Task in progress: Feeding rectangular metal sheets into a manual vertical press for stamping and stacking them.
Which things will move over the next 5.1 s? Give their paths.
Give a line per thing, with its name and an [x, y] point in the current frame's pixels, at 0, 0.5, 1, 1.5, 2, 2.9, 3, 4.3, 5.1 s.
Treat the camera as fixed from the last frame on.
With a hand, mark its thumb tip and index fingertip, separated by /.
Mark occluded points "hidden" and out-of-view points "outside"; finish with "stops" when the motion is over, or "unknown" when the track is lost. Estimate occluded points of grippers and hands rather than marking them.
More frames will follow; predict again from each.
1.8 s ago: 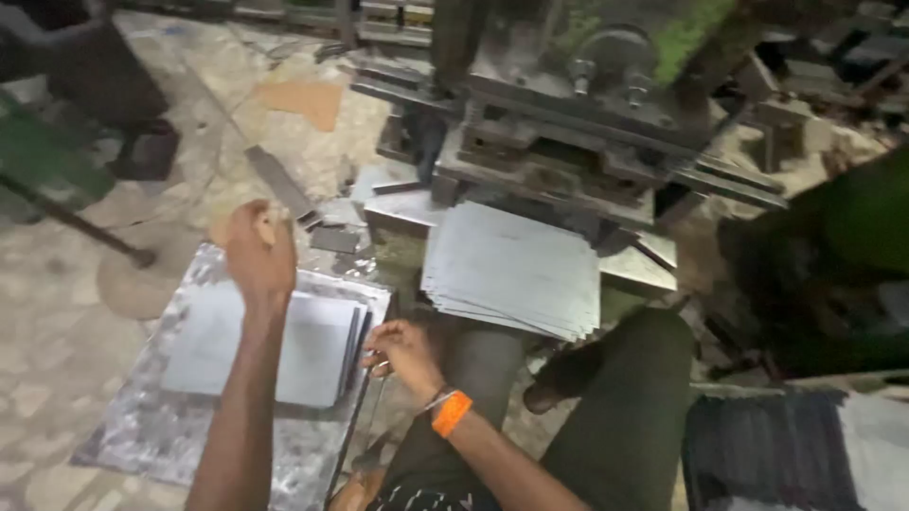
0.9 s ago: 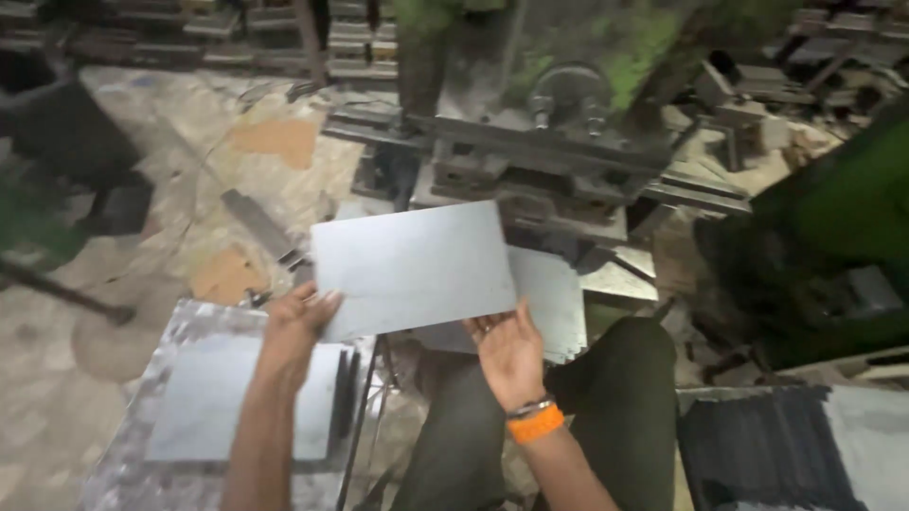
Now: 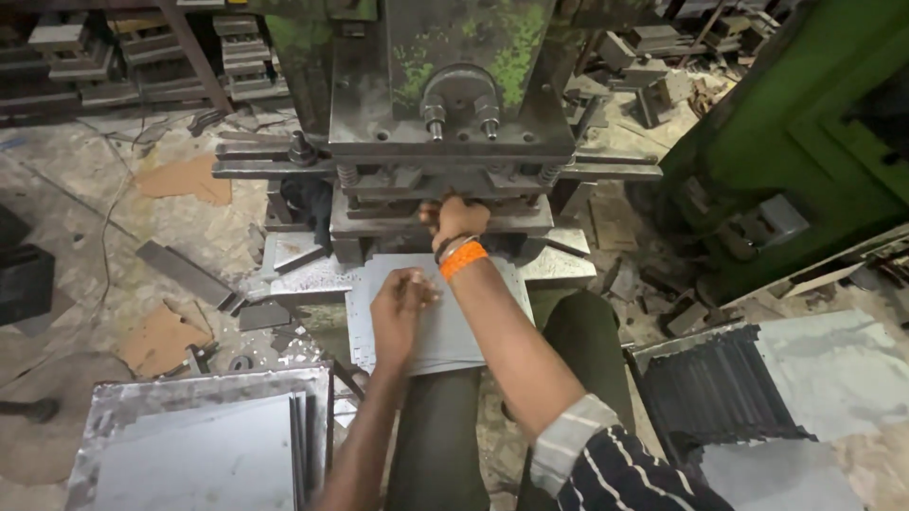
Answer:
grey rectangular metal sheet: [443, 185] [447, 181] [446, 184] [440, 190] [451, 215] [419, 329] stops
grey rectangular metal sheet: [193, 461] [193, 461] [193, 461] [193, 461] [193, 461] [177, 504] [187, 510] [433, 192] [433, 187]
left hand: [414, 274]/[423, 274] [426, 278]/[434, 272] [421, 281]/[431, 273] [409, 277]/[421, 272] [328, 293]/[337, 288] [154, 494]/[78, 508] [190, 487]/[117, 501] [369, 288]/[384, 278] [378, 286]/[390, 275]
right hand: [456, 195]/[443, 200] [457, 186]/[450, 199] [455, 201]/[449, 210] [450, 205]/[445, 213] [462, 243]/[457, 251] [278, 504]/[291, 488] outside/[280, 509] [430, 197]/[409, 213] [432, 205]/[427, 217]

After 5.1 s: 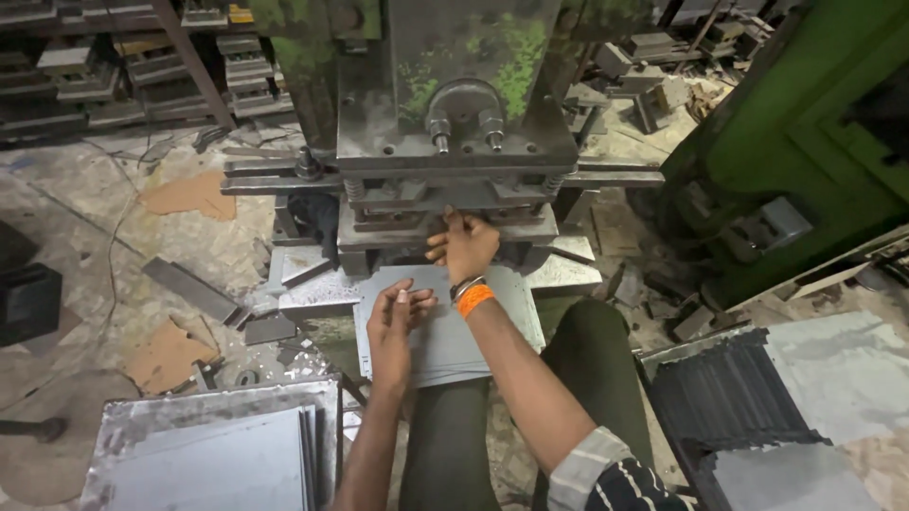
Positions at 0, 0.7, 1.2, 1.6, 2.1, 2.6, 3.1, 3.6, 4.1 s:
grey rectangular metal sheet: [449, 196] [444, 199] [447, 213] [447, 270] [428, 352] stops
grey rectangular metal sheet: [207, 466] [207, 466] [207, 466] [207, 466] [207, 466] outside [409, 311] [453, 270] [443, 209]
left hand: [400, 293]/[410, 282] [394, 296]/[406, 284] [394, 295]/[405, 284] [273, 332]/[285, 324] [113, 442]/[64, 445] [139, 504]/outside [347, 345]/[347, 323] [371, 301]/[370, 292] [400, 298]/[405, 288]
right hand: [450, 214]/[445, 225] [447, 216]/[441, 228] [454, 217]/[448, 223] [448, 319]/[449, 335] [288, 461]/[297, 451] [252, 499]/[257, 475] [453, 384]/[451, 351] [459, 319]/[466, 316] [445, 226]/[440, 224]

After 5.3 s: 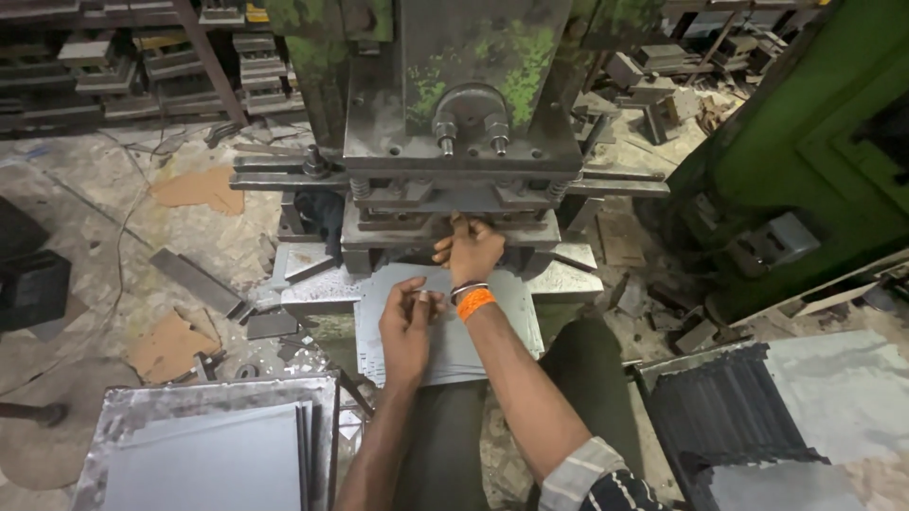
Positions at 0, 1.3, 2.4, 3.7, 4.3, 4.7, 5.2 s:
grey rectangular metal sheet: [452, 200] [460, 221] [424, 345] stops
grey rectangular metal sheet: [202, 463] [202, 463] outside [213, 500] [461, 282] [450, 266] [438, 202]
left hand: [421, 295]/[424, 280] [383, 304]/[385, 294] [205, 468]/[159, 477] [159, 492]/[125, 501] [380, 304]/[381, 287] [360, 300]/[362, 284] [389, 304]/[395, 294]
right hand: [456, 219]/[451, 227] [462, 229]/[461, 234] outside/[282, 485] [267, 485]/[273, 455] [462, 328]/[468, 351] [451, 303]/[448, 313] [435, 205]/[423, 214]

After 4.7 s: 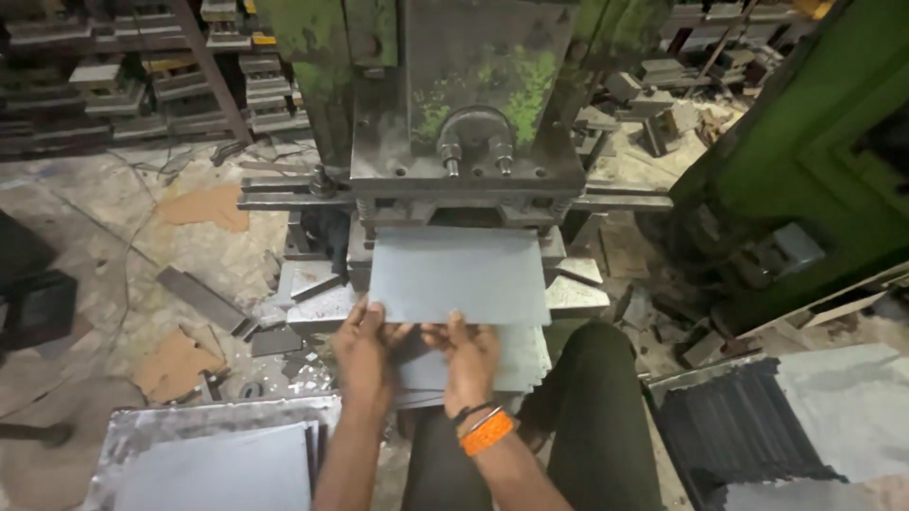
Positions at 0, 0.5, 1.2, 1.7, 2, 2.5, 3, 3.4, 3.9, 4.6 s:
grey rectangular metal sheet: [457, 275] [443, 217] [440, 214] [437, 215] [435, 220] [439, 229] [428, 307] [445, 368] stops
grey rectangular metal sheet: [210, 474] [210, 474] [210, 474] [210, 474] [210, 474] [210, 474] [210, 474] [210, 474] [210, 474] outside
left hand: [372, 310]/[373, 295] [399, 314]/[405, 304] [401, 318]/[405, 303] [400, 318]/[405, 308] [398, 322]/[403, 309] [392, 323]/[396, 311] [403, 355]/[402, 350] [381, 481]/[376, 469] outside outside
right hand: [458, 311]/[456, 322] [440, 220]/[428, 229] [442, 225]/[437, 242] [437, 231]/[432, 247] [436, 233]/[431, 245] [448, 234]/[443, 234] [431, 354]/[435, 385] [322, 373]/[349, 392] [244, 459]/[248, 477] outside/[309, 501]

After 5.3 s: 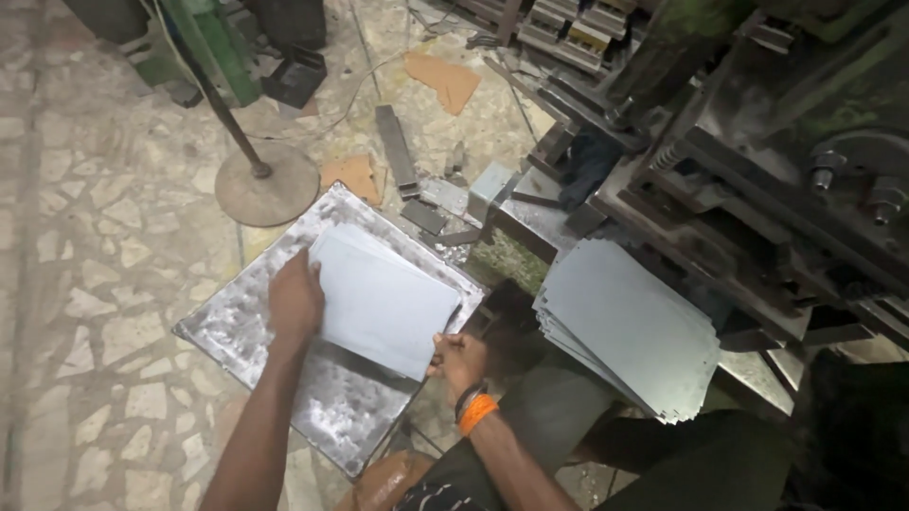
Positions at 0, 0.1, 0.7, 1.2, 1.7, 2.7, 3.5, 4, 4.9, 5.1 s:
grey rectangular metal sheet: [381, 305] [375, 301] [368, 301] [351, 282] [565, 258] [687, 266] [693, 220] [707, 227] [702, 228] [694, 230]
left hand: [319, 267]/[306, 252] [310, 257]/[305, 246] [307, 252]/[297, 261] [320, 236]/[309, 217] [491, 239]/[477, 221] [586, 255]/[603, 269] [599, 269]/[605, 270] [608, 276]/[611, 273] [608, 288]/[611, 282] [605, 289]/[608, 284]
right hand: [436, 335]/[443, 339] [431, 329]/[440, 334] [425, 327]/[457, 319] [427, 329]/[456, 324] [597, 326]/[596, 317] [708, 298]/[688, 295] [712, 240]/[698, 233] [717, 242]/[699, 254] [714, 244]/[697, 253] [709, 244]/[694, 252]

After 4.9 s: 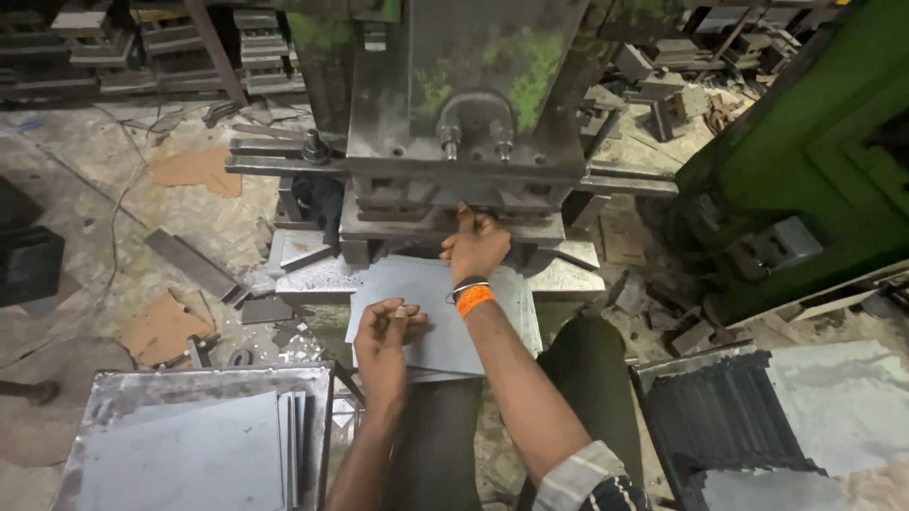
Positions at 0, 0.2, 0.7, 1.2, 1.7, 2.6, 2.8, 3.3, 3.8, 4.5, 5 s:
grey rectangular metal sheet: [454, 196] [452, 201] [452, 246] [436, 317] [441, 317] [512, 333] [524, 335] [526, 327] [456, 321] stops
stack of notched metal sheets: [445, 322] [445, 322] [445, 322] [445, 322] [443, 323] [511, 335] [524, 337] [526, 328] [455, 319] stops
left hand: [400, 310]/[401, 302] [400, 311]/[401, 304] [311, 317]/[310, 310] [337, 319]/[330, 310] [399, 329]/[348, 309] [471, 342]/[427, 307] [456, 331]/[433, 300] [440, 317]/[433, 311] [380, 318]/[362, 289] [387, 320]/[372, 298] [383, 320]/[372, 322]
right hand: [461, 211]/[457, 224] [459, 212]/[455, 224] [465, 277]/[459, 291] [501, 347]/[502, 357] [534, 315]/[549, 313] [567, 348]/[575, 338] [581, 360]/[582, 345] [593, 354]/[606, 340] [524, 312]/[530, 290] [526, 309]/[534, 285] [532, 312]/[544, 280]

